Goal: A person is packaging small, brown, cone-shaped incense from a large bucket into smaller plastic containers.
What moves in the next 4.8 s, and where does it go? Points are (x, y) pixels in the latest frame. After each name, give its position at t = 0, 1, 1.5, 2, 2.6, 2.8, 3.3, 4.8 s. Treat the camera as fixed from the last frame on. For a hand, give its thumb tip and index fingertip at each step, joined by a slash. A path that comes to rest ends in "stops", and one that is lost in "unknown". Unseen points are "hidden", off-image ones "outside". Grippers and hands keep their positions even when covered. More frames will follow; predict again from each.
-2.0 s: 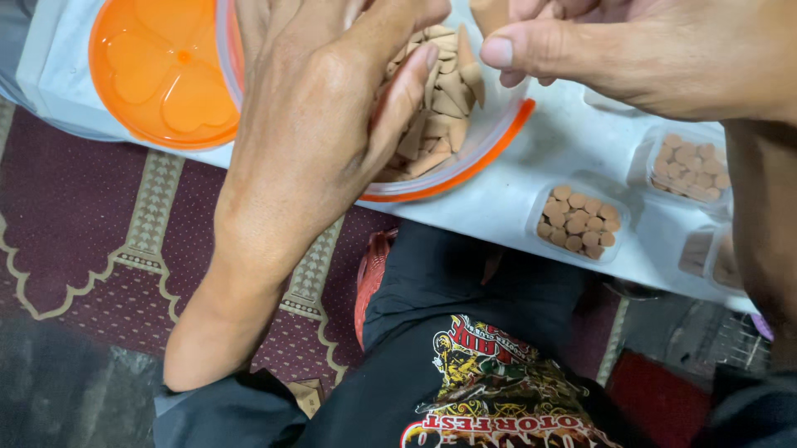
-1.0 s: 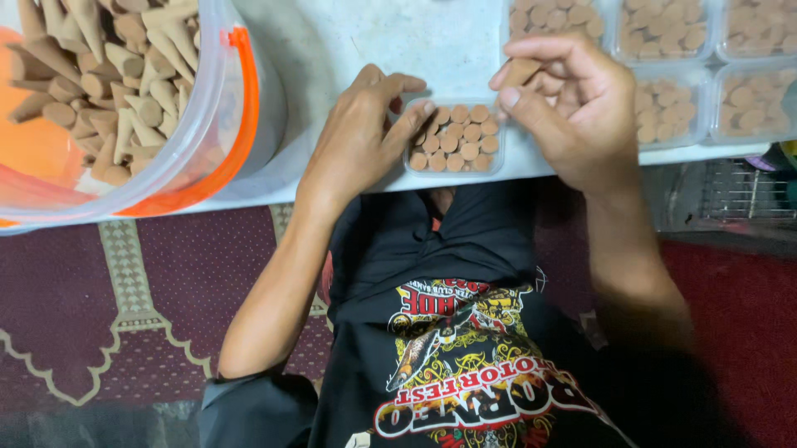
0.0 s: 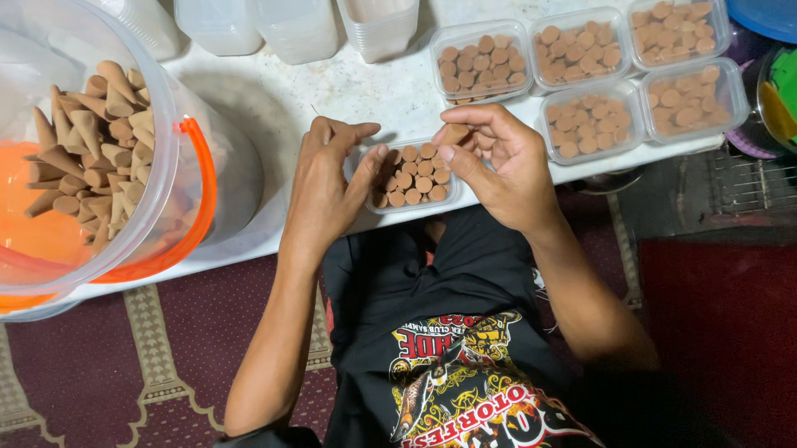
brown incense cone: (455, 134) (437, 148) (425, 155) (431, 154) (450, 146) (422, 158) (402, 170) hidden
left hand: (383, 149)/(377, 131) (383, 148)/(377, 134) (412, 184)/(406, 173) (411, 186)/(412, 177) (385, 173)/(385, 159) (382, 171)/(379, 158) (381, 181)/(379, 168) (377, 180)/(377, 153)
right hand: (442, 148)/(445, 114) (423, 164)/(426, 136) (426, 161)/(415, 143) (430, 163)/(428, 145) (445, 152)/(450, 135) (419, 162)/(421, 150) (403, 168)/(396, 162) (403, 177)/(388, 153)

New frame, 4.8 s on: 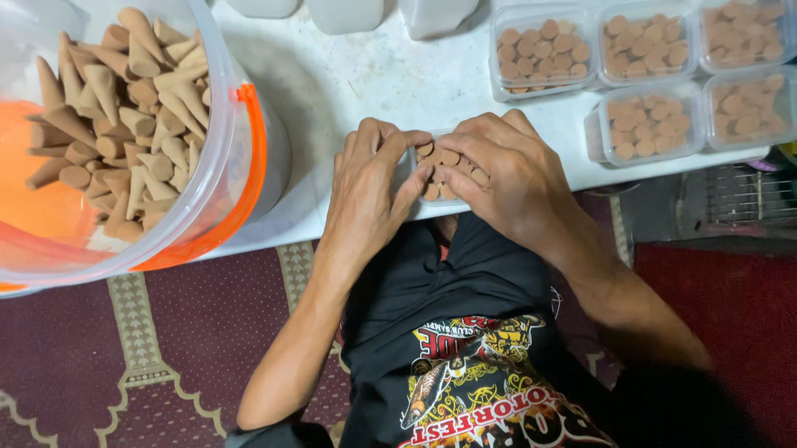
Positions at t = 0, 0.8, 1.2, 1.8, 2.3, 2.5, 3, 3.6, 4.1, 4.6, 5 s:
left hand: (426, 167)/(427, 138) (432, 161)/(430, 127) (428, 159)/(422, 120) (423, 153)/(409, 114) (425, 163)/(416, 126) (426, 164)/(417, 127) (437, 146)/(432, 129) (438, 139)/(432, 122) (441, 142)/(436, 134) stops
right hand: (451, 166)/(439, 139) (447, 162)/(452, 164) (451, 165)/(444, 164) (457, 159)/(452, 144) (448, 165)/(441, 150) (448, 164)/(444, 151) (454, 160)/(444, 148) (455, 163)/(452, 146) (454, 166)/(452, 147) (455, 160)/(453, 148) (463, 158)/(461, 148)

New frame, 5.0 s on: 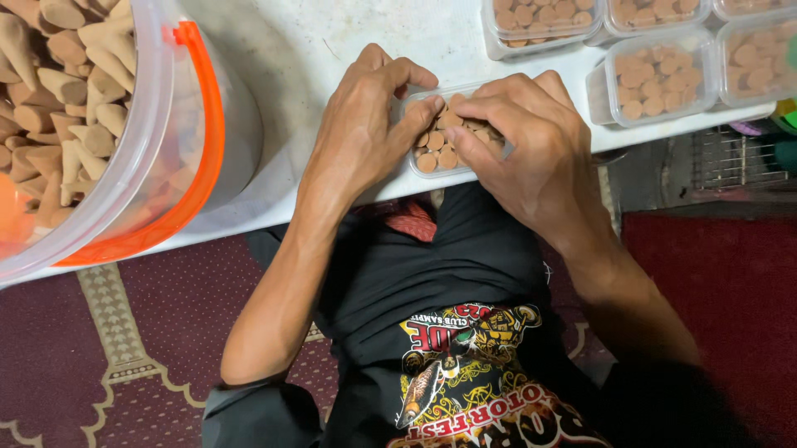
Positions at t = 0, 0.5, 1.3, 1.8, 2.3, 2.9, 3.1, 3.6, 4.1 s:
open plastic container of incense cones: (456, 131) (453, 131) (450, 128) (456, 130) (451, 129) (454, 125) (456, 129) (459, 125) (476, 114)
left hand: (435, 101)/(431, 88) (428, 100)/(434, 104) (431, 98)/(434, 82) (423, 110)/(438, 79) (422, 109)/(425, 75) (426, 113)/(419, 81) (420, 118)/(406, 85) (457, 113)/(421, 111) (447, 102)/(426, 53)
right hand: (459, 118)/(458, 106) (445, 117)/(444, 121) (451, 129)/(437, 106) (445, 126)/(442, 108) (448, 124)/(441, 103) (448, 127)/(450, 112) (465, 116)/(468, 92) (506, 107)/(505, 82) (517, 102)/(521, 76)

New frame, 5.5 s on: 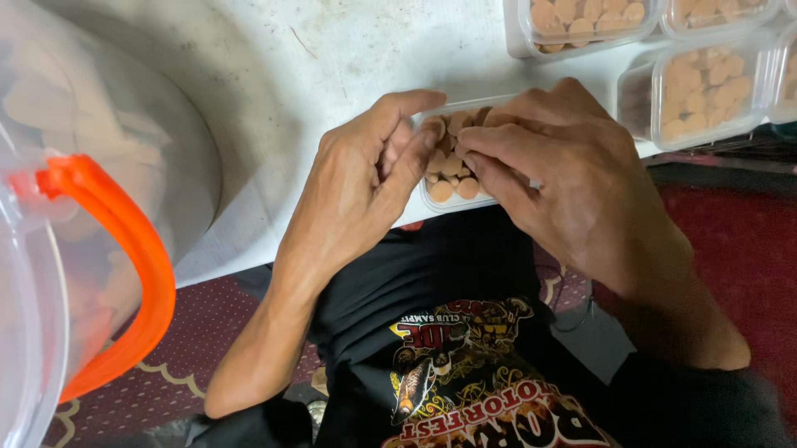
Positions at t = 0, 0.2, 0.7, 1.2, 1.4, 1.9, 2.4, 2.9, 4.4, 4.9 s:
open plastic container of incense cones: (473, 152) (481, 149) (503, 148) (519, 145) (519, 145) (519, 145) (512, 146) (506, 147) (493, 150) (507, 145)
lidded plastic container of incense cones: (585, 15) (585, 15) (585, 15) outside outside outside (597, 15) stops
left hand: (430, 133)/(442, 106) (433, 117)/(439, 77) (504, 141)/(481, 93) outside/(504, 28) outside/(499, 45) (530, 8)/(497, 55) (496, 138)/(475, 100) (511, 143)/(476, 88) (458, 167)/(456, 162) (466, 129)/(448, 89)
right hand: (471, 155)/(457, 137) (533, 128)/(539, 111) (557, 126)/(552, 105) (596, 64)/outside (586, 70)/outside (613, 87)/outside (571, 138)/(564, 99) (569, 134)/(561, 108) (508, 147)/(501, 152) (598, 145)/(600, 130)

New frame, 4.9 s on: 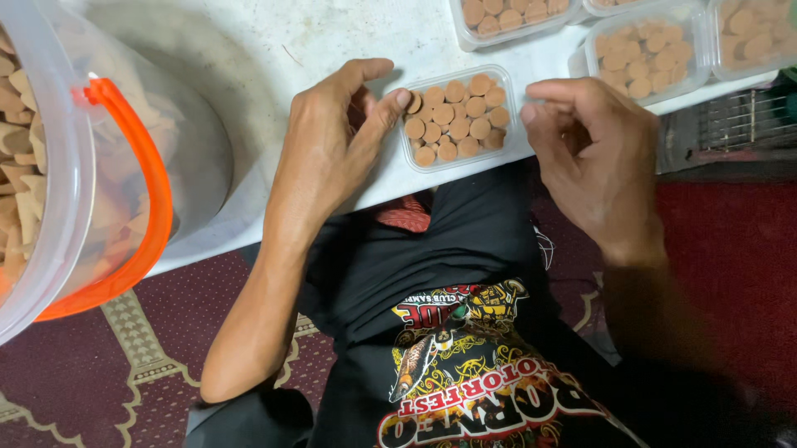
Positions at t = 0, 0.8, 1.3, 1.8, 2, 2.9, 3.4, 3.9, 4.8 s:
open plastic container of incense cones: (456, 118) (418, 125) (416, 124) (420, 122) (421, 120) (420, 142) stops
lidded plastic container of incense cones: (513, 10) (513, 10) (513, 10) (513, 10) (513, 10) outside (417, 30) stops
left hand: (401, 96)/(392, 72) (373, 108)/(374, 113) (377, 107)/(380, 105) (384, 106)/(382, 95) (381, 107)/(383, 100) (474, 60)/outside (393, 91)/(348, 17) outside/(348, 5) outside
right hand: (524, 105)/(526, 93) (421, 121)/(416, 101) (416, 128)/(394, 98) (454, 106)/(454, 85) (479, 108)/(470, 90) (544, 49)/outside (473, 88)/outside outside outside

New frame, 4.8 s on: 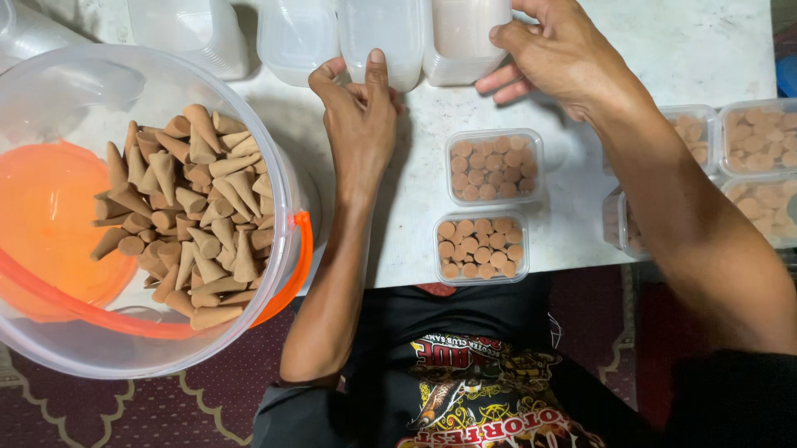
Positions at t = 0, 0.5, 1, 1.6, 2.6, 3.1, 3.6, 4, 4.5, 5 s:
lidded plastic container of incense cones: (493, 168) (493, 168) (493, 168) (493, 168) (493, 168) (493, 168) (493, 168) (493, 168) (450, 191) (444, 192)
left hand: (375, 59)/(349, 66) (298, 46)/(259, 51) (307, 63)/(280, 62) (326, 44)/(256, 45) (392, 91)/(348, 73) (414, 116)/(376, 95) (434, 167)/(410, 156) (430, 200)/(433, 193) (419, 200)/(420, 204) (412, 224)/(415, 233)

